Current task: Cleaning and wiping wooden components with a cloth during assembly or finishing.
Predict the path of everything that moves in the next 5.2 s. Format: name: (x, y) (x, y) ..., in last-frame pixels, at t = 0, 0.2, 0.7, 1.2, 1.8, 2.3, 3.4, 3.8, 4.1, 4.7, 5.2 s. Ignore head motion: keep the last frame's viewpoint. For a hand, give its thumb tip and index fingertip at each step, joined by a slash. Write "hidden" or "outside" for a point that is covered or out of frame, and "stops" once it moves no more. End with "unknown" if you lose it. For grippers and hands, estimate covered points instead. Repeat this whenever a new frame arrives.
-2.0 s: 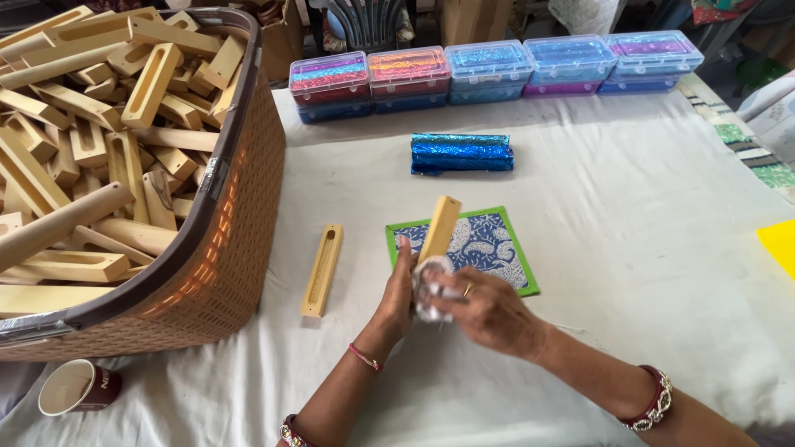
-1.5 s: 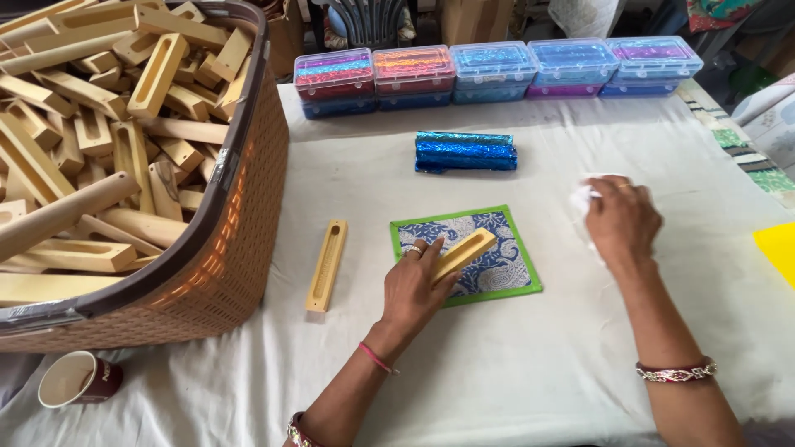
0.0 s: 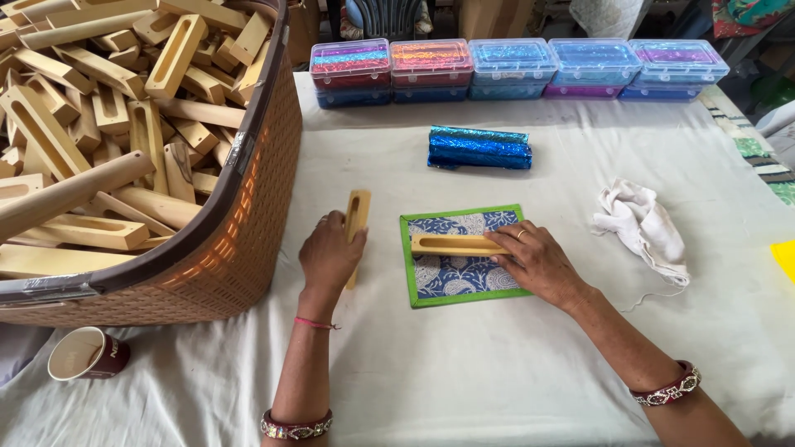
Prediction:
slotted wooden block: (460, 245) (464, 239) (452, 246) (367, 266) stops
slotted wooden block: (355, 233) (367, 227) (428, 205) (465, 247) (462, 255) (471, 250) (483, 243) (487, 243) (477, 249) (485, 241) (487, 243)
white cloth: (640, 227) (640, 227) (640, 227) (628, 214) (477, 248) (492, 250) (456, 251) (469, 244) (500, 232) (464, 240) (516, 226)
left hand: (364, 229)/(343, 227) (366, 212)/(372, 217) (420, 234)/(413, 205) (453, 269)/(444, 224) (450, 276)/(445, 219) (452, 283)/(451, 220) (446, 283)/(443, 217) (466, 278)/(441, 223) (450, 274)/(442, 220) (462, 271)/(452, 245) (460, 278)/(458, 248)
right hand: (493, 264)/(486, 236) (495, 259)/(492, 231) (471, 272)/(471, 250) (578, 214)/(597, 188) (502, 264)/(484, 246) (499, 265)/(493, 243) (472, 280)/(454, 252) (483, 267)/(469, 243) (505, 248)/(495, 230) (484, 269)/(472, 243) (521, 245)/(515, 233)

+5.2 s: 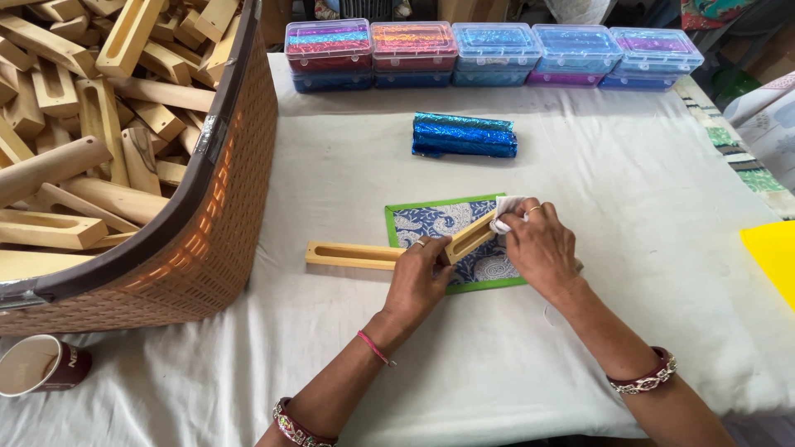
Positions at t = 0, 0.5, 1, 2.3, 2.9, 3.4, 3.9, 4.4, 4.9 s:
slotted wooden block: (478, 232) (468, 232) (469, 223) (460, 231) (462, 229) (466, 229) (463, 229) (449, 242) (431, 244)
white cloth: (507, 215) (482, 223) (461, 225) (497, 203) (491, 205) (470, 216) (499, 227) (479, 234) (460, 249)
left hand: (449, 269)/(447, 238) (445, 268)/(442, 237) (447, 248)/(442, 233) (448, 256)/(438, 230) (447, 252)/(436, 228) (448, 253)/(447, 249) (446, 245)/(441, 234) (452, 260)/(448, 249) (448, 263)/(436, 243)
right hand: (509, 234)/(503, 222) (483, 246)/(475, 235) (475, 250)/(461, 228) (501, 230)/(496, 201) (493, 239)/(484, 210) (475, 253)/(472, 221) (498, 235)/(496, 209) (487, 251)/(486, 219) (464, 279)/(455, 259)

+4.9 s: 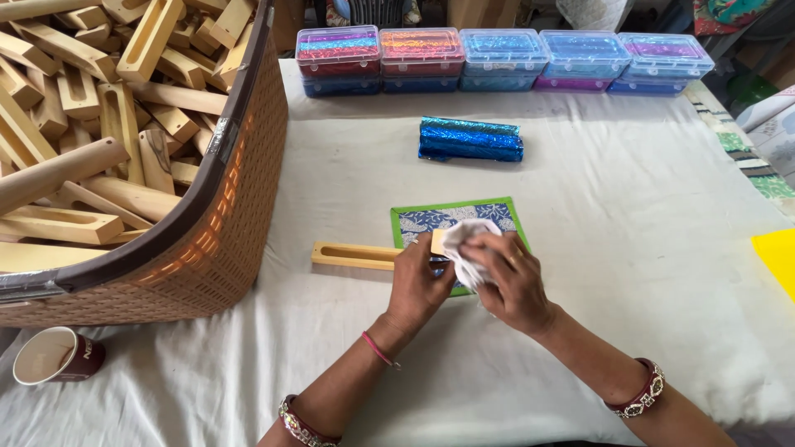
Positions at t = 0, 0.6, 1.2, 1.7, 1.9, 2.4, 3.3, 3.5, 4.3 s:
slotted wooden block: (441, 243) (442, 250) (472, 239) (474, 235) (469, 236) (465, 239) (470, 242) (484, 239) (480, 237)
white cloth: (470, 248) (474, 268) (511, 231) (462, 246) (470, 238) (486, 222) (495, 221) (456, 239) (525, 243)
left hand: (458, 263)/(446, 242) (449, 262)/(447, 238) (457, 263)/(446, 241) (450, 265)/(444, 239) (455, 264)/(448, 232) (460, 261)/(449, 260) (456, 262)/(445, 230) (453, 274)/(449, 243) (465, 255)/(458, 250)
right hand: (473, 279)/(464, 258) (473, 271)/(458, 247) (518, 241)/(507, 227) (475, 273)/(465, 241) (480, 261)/(466, 230) (492, 259)/(485, 223) (499, 258)/(493, 224) (470, 277)/(459, 246) (515, 232)/(520, 210)

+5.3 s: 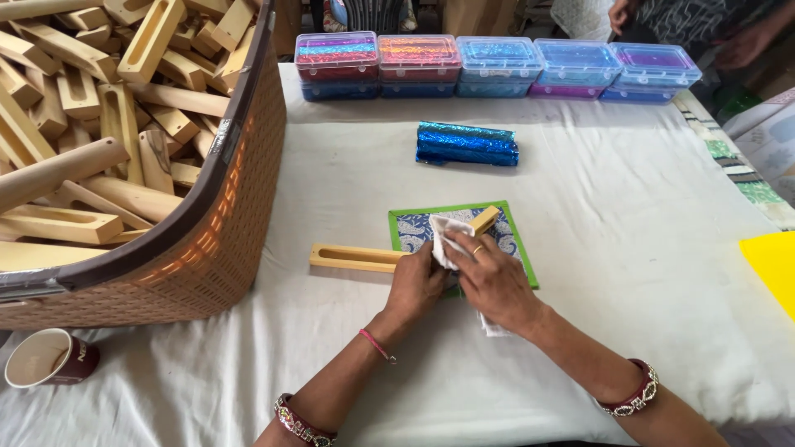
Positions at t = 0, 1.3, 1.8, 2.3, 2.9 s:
white cloth: (450, 240) (471, 250) (467, 229) (491, 221) (472, 241)
left hand: (451, 269)/(443, 247) (447, 274)/(447, 231) (449, 272)/(442, 241) (451, 271)/(441, 237) (450, 272)/(440, 234)
right hand: (460, 273)/(445, 247) (473, 263)/(464, 246) (476, 262)/(466, 232) (491, 245)/(481, 220) (478, 261)/(470, 239)

